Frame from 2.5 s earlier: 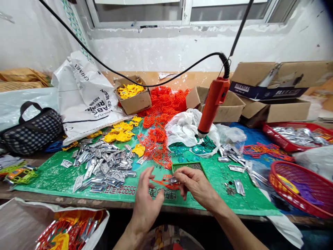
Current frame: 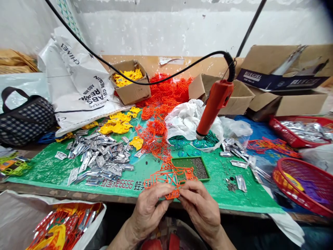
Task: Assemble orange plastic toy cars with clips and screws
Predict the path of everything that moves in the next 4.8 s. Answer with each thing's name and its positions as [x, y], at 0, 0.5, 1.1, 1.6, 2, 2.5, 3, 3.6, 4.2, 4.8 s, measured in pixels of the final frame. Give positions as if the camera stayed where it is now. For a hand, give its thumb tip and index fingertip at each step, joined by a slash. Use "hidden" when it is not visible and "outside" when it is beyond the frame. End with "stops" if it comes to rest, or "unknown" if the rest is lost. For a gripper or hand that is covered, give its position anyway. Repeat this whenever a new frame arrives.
orange plastic toy car frame: [170, 181] [171, 182] [169, 179] [170, 176] [170, 177] [171, 179] [172, 180] [174, 186] [173, 208] [161, 198]
left hand: [169, 198]/[176, 194] [167, 201]/[176, 198] [167, 196]/[177, 195] [163, 194]/[169, 190] [163, 196]/[169, 195] [164, 197]/[169, 193] [163, 198]/[168, 191] [165, 201]/[176, 194] [175, 215]/[170, 222] [167, 194]/[171, 193]
right hand: [183, 196]/[177, 194] [184, 199]/[178, 197] [182, 196]/[175, 189] [182, 191]/[176, 185] [182, 193]/[176, 186] [184, 196]/[178, 189] [185, 198]/[178, 191] [184, 203]/[177, 200] [177, 207]/[183, 218] [215, 114]/[228, 96]

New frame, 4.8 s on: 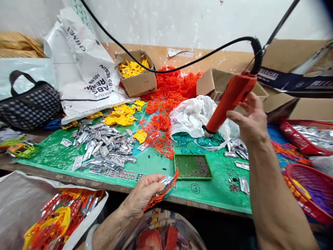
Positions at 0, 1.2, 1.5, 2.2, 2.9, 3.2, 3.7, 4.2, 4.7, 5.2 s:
orange plastic toy car frame: [163, 192] [160, 180] [161, 180] [164, 179] [164, 181] [164, 182] [163, 186] [161, 184] [162, 178] [163, 178]
red electric screwdriver: [231, 101] [207, 137] [207, 137] [218, 132] [216, 138] [214, 139] [218, 139] [222, 141] [216, 139] [210, 138]
silver clip panel: [166, 183] [161, 175] [161, 174] [164, 175] [164, 177] [164, 177] [164, 178] [163, 174] stops
left hand: [168, 189]/[173, 188] [163, 178]/[168, 180] [165, 178]/[169, 178] [167, 177]/[171, 180] [168, 181]/[171, 180] [168, 181]/[171, 181] [168, 182]/[171, 181] [166, 178]/[170, 174] [165, 173]/[170, 171] [166, 174]/[171, 174]
right hand: [226, 112]/[241, 93] [185, 144]/[190, 142] [184, 145]/[189, 144] [191, 142]/[198, 132] [186, 152]/[195, 128] [181, 152]/[192, 130] [180, 157]/[187, 139] [186, 154]/[195, 139] [188, 147]/[194, 148] [185, 147]/[190, 148]

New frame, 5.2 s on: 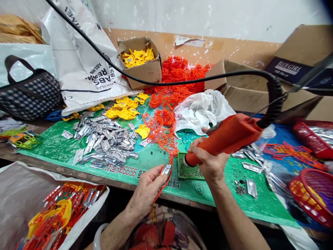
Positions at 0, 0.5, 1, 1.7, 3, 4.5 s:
orange plastic toy car frame: [166, 176] [168, 177] [166, 182] [165, 186] [167, 184] [175, 170]
red electric screwdriver: [224, 138] [223, 137] [253, 144] [239, 142] [256, 158] [266, 103]
left hand: [170, 173]/[175, 172] [171, 176]/[173, 176] [168, 178]/[169, 178] [173, 174]/[170, 177] [175, 174]/[171, 179] [165, 183]/[175, 184]
right hand: [193, 146]/[198, 147] [191, 146]/[198, 146] [212, 158]/[221, 139] [191, 162]/[196, 148] [189, 173]/[199, 152] [207, 168]/[277, 157]

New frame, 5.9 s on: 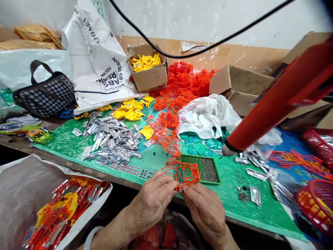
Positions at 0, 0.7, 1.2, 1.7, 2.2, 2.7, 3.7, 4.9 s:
orange plastic toy car frame: [181, 174] [181, 174] [178, 174] [174, 179] [180, 177] [182, 176] [182, 176] [162, 189]
red electric screwdriver: [278, 101] [278, 101] [278, 101] [278, 101] [278, 101] [278, 101] [278, 101] [239, 99]
left hand: [176, 191]/[182, 192] [176, 192]/[183, 193] [176, 196]/[185, 190] [177, 202]/[182, 203] [177, 195]/[182, 193] [181, 195]/[184, 197] [173, 187]/[180, 195] [167, 180]/[162, 183]
right hand: [187, 192]/[181, 195] [188, 196]/[180, 196] [186, 194]/[179, 196] [181, 197]/[182, 206] [185, 195]/[181, 203] [185, 195]/[183, 197] [181, 185]/[181, 190] [208, 117]/[219, 102]

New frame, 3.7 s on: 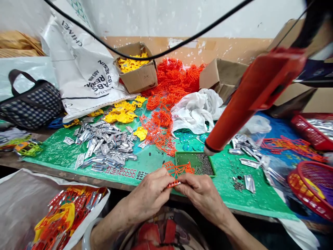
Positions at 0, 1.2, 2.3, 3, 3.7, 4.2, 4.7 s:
orange plastic toy car frame: [177, 174] [158, 189] [161, 192] [163, 191] [164, 170] [164, 175] [155, 214]
red electric screwdriver: [250, 99] [222, 93] [218, 133] [216, 149] [255, 140] [241, 129] [239, 117]
silver clip panel: hidden [159, 179] [165, 181] [165, 183] [166, 187] [166, 190] hidden
left hand: [168, 185]/[176, 193] [162, 179]/[157, 183] [171, 180]/[171, 181] [171, 182]/[171, 182] [156, 184]/[165, 183] [156, 194]/[167, 188] [143, 202]/[154, 208]
right hand: [176, 183]/[176, 187] [192, 113]/[202, 97] [178, 146]/[187, 140] [173, 158]/[179, 151] [206, 148]/[222, 130] [206, 138]/[213, 137] unknown

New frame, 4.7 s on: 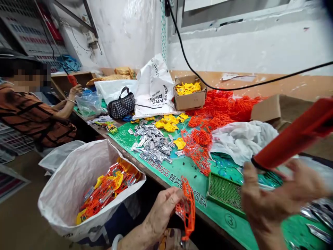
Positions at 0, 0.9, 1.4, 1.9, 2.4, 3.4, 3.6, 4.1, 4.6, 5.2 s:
orange plastic toy car frame: [187, 207] [161, 182] [191, 179] [202, 180] [203, 186] [204, 185] [206, 187] [208, 189] [208, 187] [206, 186]
red electric screwdriver: [303, 149] [296, 123] stops
silver clip panel: hidden hidden hidden hidden hidden [205, 174] [208, 175] [210, 177] [212, 175] [209, 175]
silver clip panel: hidden [180, 169] [198, 185] [200, 194] [198, 198] [201, 198] stops
left hand: [181, 190]/[186, 204] [159, 168]/[167, 173] [194, 192]/[202, 185] [194, 187]/[200, 189] [191, 192]/[200, 196] [196, 196]/[203, 194] [198, 199]/[205, 198] [202, 200]/[208, 200] [195, 196]/[205, 185] [194, 193]/[203, 190]

